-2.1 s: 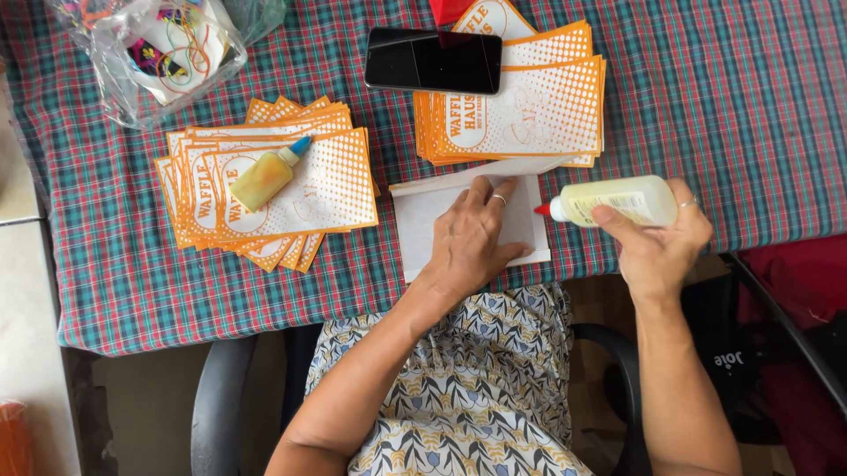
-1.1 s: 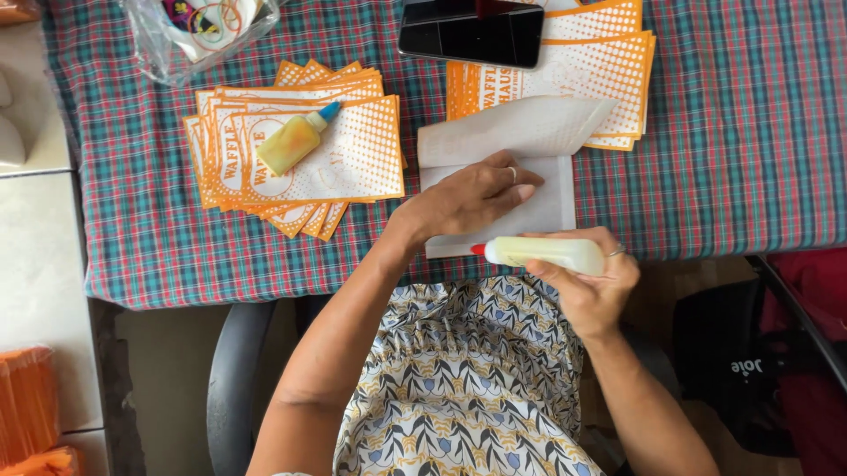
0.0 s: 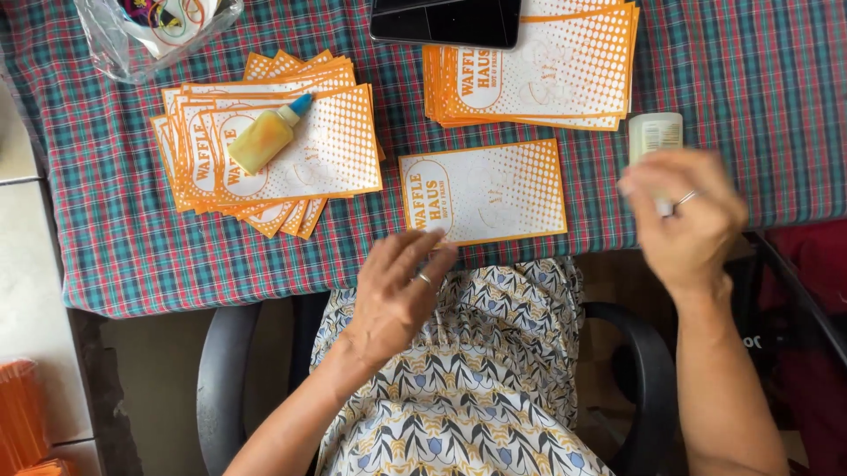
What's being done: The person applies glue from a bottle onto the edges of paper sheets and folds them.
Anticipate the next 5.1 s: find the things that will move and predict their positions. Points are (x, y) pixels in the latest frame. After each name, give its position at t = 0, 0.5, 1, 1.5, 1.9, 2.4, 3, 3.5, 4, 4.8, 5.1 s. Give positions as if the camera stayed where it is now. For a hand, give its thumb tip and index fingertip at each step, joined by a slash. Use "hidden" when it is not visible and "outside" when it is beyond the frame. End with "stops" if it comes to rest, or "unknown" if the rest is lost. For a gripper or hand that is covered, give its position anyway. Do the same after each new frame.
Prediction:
small glue bottle with blue tip: (266, 136) (266, 136) (266, 136) (266, 136) (266, 136) (266, 136) (131, 114) (266, 117) (260, 131) stops
orange and white folded paper sheet: (483, 192) (479, 191) (480, 192) (482, 194) (481, 194) (477, 197) (298, 94) (303, 141) stops
orange and white folded paper sheet: (543, 66) (543, 66) (543, 66) (543, 66) (543, 66) (543, 66) (543, 66) (540, 66) (495, 188) (503, 199) (513, 191)
left hand: (448, 257)/(453, 246) (433, 246)/(439, 243) (437, 245)/(440, 244) (503, 206)/(504, 167) (440, 192)/(412, 152) (486, 230)/(408, 155) (158, 125)/(88, 92) (326, 139)/(273, 90) (450, 183)/(463, 161) (479, 189)/(482, 185) (515, 234)/(508, 195)
right hand: (623, 170)/(629, 173) (551, 229)/(540, 227) (546, 227)/(540, 204) (553, 238)/(544, 151) (550, 239)/(543, 148) (479, 289)/(476, 204) (362, 160)/(309, 133) (531, 130)/(518, 84) (517, 225)/(492, 217) (591, 206)/(567, 208) (551, 211)/(531, 207)

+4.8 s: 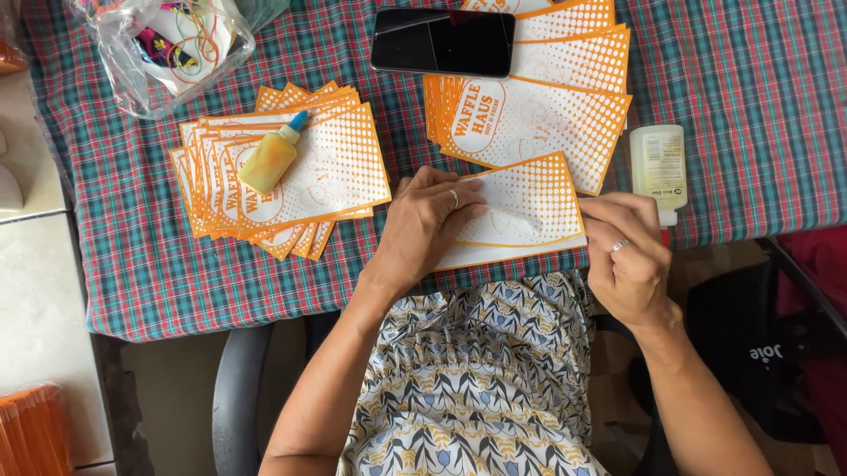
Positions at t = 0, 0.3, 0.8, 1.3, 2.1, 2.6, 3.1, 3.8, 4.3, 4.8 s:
large glue bottle with red tip: (659, 172) (659, 172) (657, 175) (768, 180) (619, 205) (592, 209) (586, 186) (611, 245) (493, 268) (533, 240)
orange and white folded paper sheet: (506, 214) (514, 207) (475, 211) (470, 211) (444, 202) (444, 200) (446, 205) (447, 208) (448, 201) (446, 218)
left hand: (481, 206)/(484, 202) (516, 249)/(508, 212) (511, 225)/(501, 234) (520, 221)/(501, 197) (505, 234)/(492, 185) (506, 238)/(491, 185) (505, 245)/(490, 182) (499, 229)/(497, 182) (487, 206)/(489, 215) (478, 220)/(472, 234)
right hand: (593, 219)/(568, 222) (553, 225)/(534, 221) (646, 198)/(705, 149) (739, 185)/(789, 152) (596, 208)/(642, 198) (576, 217)/(612, 195) (569, 194)/(608, 182) (593, 255)/(633, 241) (486, 278)/(502, 256) (540, 254)/(560, 211)

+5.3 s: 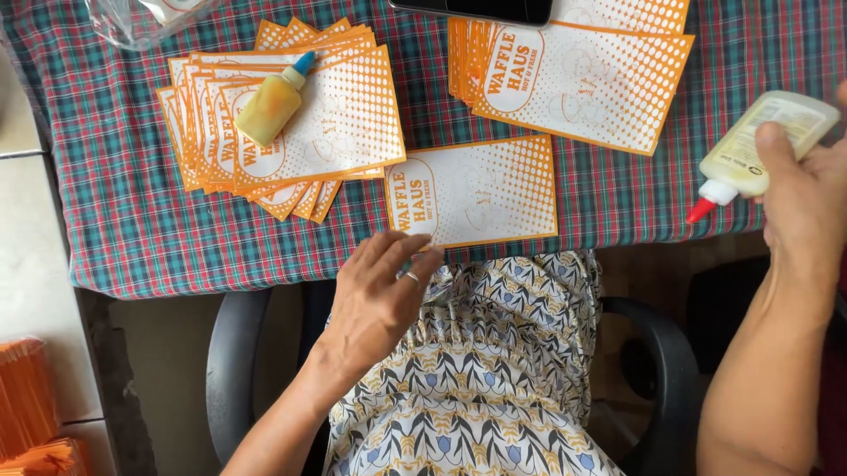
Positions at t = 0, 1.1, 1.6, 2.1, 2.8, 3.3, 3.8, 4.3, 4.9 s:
small glue bottle with blue tip: (273, 104) (273, 104) (273, 104) (273, 104) (273, 104) (213, 84) (268, 104) (267, 114) (267, 114)
orange and white folded paper sheet: (472, 193) (467, 193) (470, 191) (470, 195) (488, 223) (362, 86) (328, 136) stops
orange and white folded paper sheet: (584, 85) (584, 85) (584, 85) (584, 85) (584, 85) (584, 85) (583, 88) (513, 194) (519, 192)
left hand: (418, 257)/(439, 249) (424, 249)/(428, 237) (502, 223)/(469, 153) (510, 235)/(460, 148) (451, 274)/(383, 221) (204, 98)/(153, 58) (278, 128)/(261, 79) (496, 212)/(503, 191) (502, 189)/(503, 182)
right hand: (771, 124)/(827, 92) (523, 210)/(526, 155) (533, 222)/(528, 157) (493, 237)/(494, 159) (558, 265)/(515, 200) (471, 137)/(396, 92) (524, 148)/(517, 82) (570, 246)/(525, 202) (621, 219)/(576, 208)

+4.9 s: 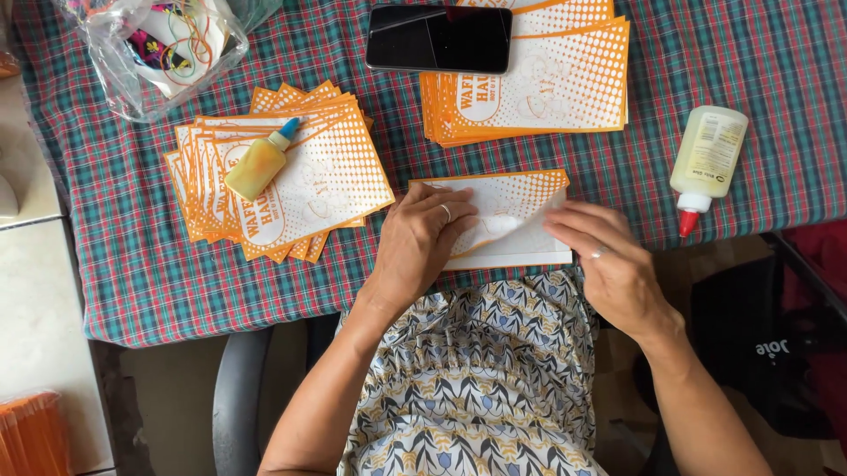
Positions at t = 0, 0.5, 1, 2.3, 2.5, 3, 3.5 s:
large glue bottle with red tip: (708, 157) (708, 155) (742, 178) (649, 209) (663, 221) (605, 246) (494, 251)
orange and white folded paper sheet: (492, 219) (491, 222) (488, 203) (486, 193) (485, 192) (483, 184) (482, 177)
left hand: (477, 217)/(478, 211) (518, 235)/(518, 244) (530, 221)/(523, 172) (545, 234)/(524, 170) (545, 232)/(524, 170) (522, 205)/(535, 180) (514, 182)/(527, 186)
right hand: (591, 237)/(548, 230) (667, 181)/(682, 157) (701, 192)/(741, 154) (634, 216)/(665, 198) (649, 232)/(683, 214) (586, 255)/(615, 242) (493, 266)/(508, 241)

